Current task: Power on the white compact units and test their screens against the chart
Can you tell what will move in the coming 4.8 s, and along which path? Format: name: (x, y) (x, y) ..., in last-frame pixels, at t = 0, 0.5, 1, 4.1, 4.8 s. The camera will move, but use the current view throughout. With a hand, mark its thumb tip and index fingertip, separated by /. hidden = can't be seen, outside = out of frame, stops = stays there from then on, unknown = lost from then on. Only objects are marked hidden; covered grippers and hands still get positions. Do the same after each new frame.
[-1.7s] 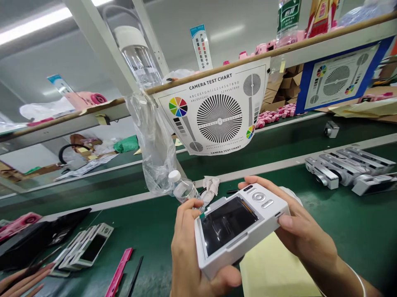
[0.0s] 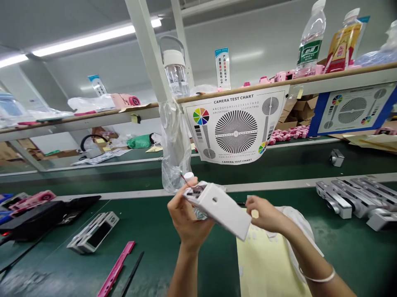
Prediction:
white compact camera with loose wire: (218, 210) (230, 239) (244, 203) (237, 171) (237, 171)
white compact camera: (334, 199) (334, 199) (334, 199) (294, 181) (246, 214)
small black memory card: (270, 225) (258, 240) (250, 250) stops
left hand: (226, 207)/(191, 188) (219, 208)/(198, 197) (240, 218)/(220, 192) (243, 239)/(234, 217) (199, 204)/(242, 188)
right hand: (252, 216)/(253, 224) (245, 216)/(236, 207) (268, 201)/(264, 182) (298, 169)/(297, 167) (276, 192)/(254, 191)

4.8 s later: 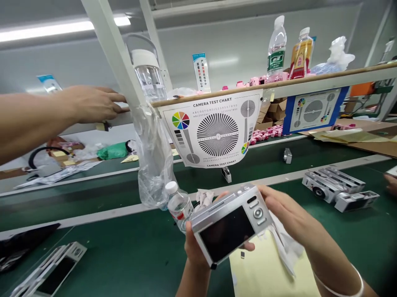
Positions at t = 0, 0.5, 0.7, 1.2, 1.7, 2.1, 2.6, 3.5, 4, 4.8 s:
white compact camera: (231, 224) (242, 229) (242, 226) (244, 230) (245, 232) (215, 218) (200, 221) (225, 223) (233, 225) (246, 223)
small black memory card: (243, 254) (243, 254) (243, 254) (243, 254) (243, 254) (243, 254) (249, 252) (274, 245) (272, 228) (280, 224)
left hand: (182, 218)/(227, 193) (185, 208)/(213, 190) (228, 293)/(209, 195) (235, 257)/(215, 202) (229, 249)/(221, 227) (204, 230)/(198, 226) (201, 232)/(177, 217) (219, 264)/(199, 204) (229, 249)/(198, 207) (240, 243)/(225, 221)
right hand: (259, 194)/(239, 195) (260, 207)/(248, 193) (259, 206)/(249, 194) (255, 243)/(251, 202) (257, 227)/(259, 205) (245, 196)/(232, 189) (237, 259)/(238, 255) (272, 244)/(285, 248) (266, 219)/(292, 222) (278, 226)/(257, 192)

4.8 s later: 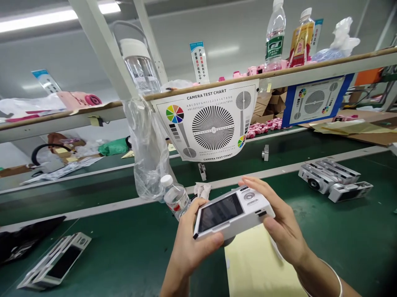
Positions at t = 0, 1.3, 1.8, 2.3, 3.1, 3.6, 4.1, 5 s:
white compact camera: (232, 214) (235, 228) (243, 231) (243, 241) (241, 241) (240, 241) (230, 235) (231, 225)
left hand: (225, 232)/(216, 211) (225, 245)/(208, 206) (212, 228)/(217, 219) (219, 245)/(219, 228) (227, 256)/(219, 223) (226, 254)/(219, 220) (212, 227)/(210, 196) (221, 257)/(191, 197)
right hand: (262, 216)/(244, 184) (291, 283)/(256, 185) (317, 278)/(255, 209) (332, 290)/(259, 218) (320, 258)/(253, 216) (308, 267)/(253, 218) outside/(239, 208) (265, 257)/(249, 183)

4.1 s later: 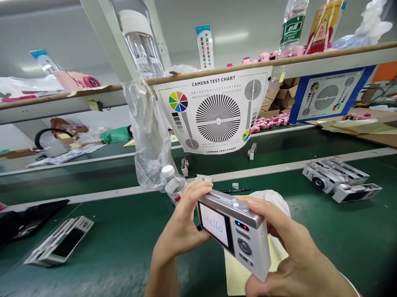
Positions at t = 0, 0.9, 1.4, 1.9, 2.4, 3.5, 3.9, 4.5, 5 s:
white compact camera: (233, 230) (237, 221) (229, 225) (231, 221) (236, 216) (239, 219) stops
left hand: (213, 220)/(213, 189) (224, 252)/(195, 189) (231, 260)/(195, 202) (233, 267)/(196, 199) (223, 234)/(205, 191) (228, 243)/(208, 194) stops
right hand: outside/(247, 204) (273, 258)/(258, 178) (259, 229)/(240, 177) (260, 229)/(244, 179) (257, 224)/(254, 178) (269, 208)/(255, 185) (269, 212)/(255, 183) (259, 214)/(252, 183) (259, 214)/(253, 182)

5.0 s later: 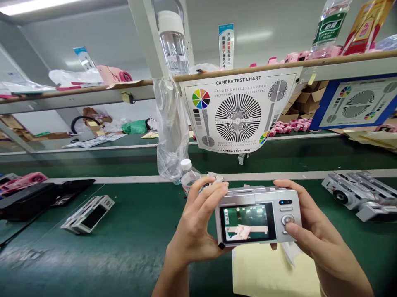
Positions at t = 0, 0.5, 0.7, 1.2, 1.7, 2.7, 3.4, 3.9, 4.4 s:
white compact camera: (258, 218) (259, 218) (262, 217) (262, 217) (262, 218) (263, 218) (267, 220) (267, 220) (264, 218)
left hand: (246, 237)/(233, 190) (246, 237)/(232, 190) (246, 232)/(235, 192) (246, 233)/(235, 192) (246, 234)/(234, 191) (245, 232)/(235, 191) (246, 230)/(240, 194) (244, 229)/(239, 195) (248, 234)/(238, 191)
right hand: (282, 215)/(275, 183) (282, 214)/(275, 183) (288, 210)/(277, 186) (285, 206)/(279, 186) (284, 206)/(280, 186) (285, 207)/(281, 185) (285, 206)/(277, 185) stops

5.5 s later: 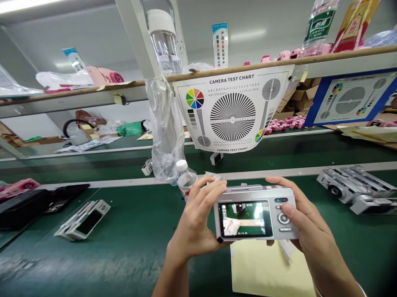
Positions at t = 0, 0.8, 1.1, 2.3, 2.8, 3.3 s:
white compact camera: (256, 214) (256, 215) (256, 214) (244, 251) (248, 226) (236, 255)
left hand: (244, 235)/(231, 187) (243, 233)/(231, 186) (244, 235)/(230, 187) (220, 253)/(228, 189) (235, 250)/(243, 205) (185, 210)/(216, 181)
right hand: (277, 199)/(267, 179) (277, 199)/(267, 180) (277, 199)/(268, 181) (249, 212)/(237, 203) (247, 204)/(240, 195) (251, 222)/(238, 212)

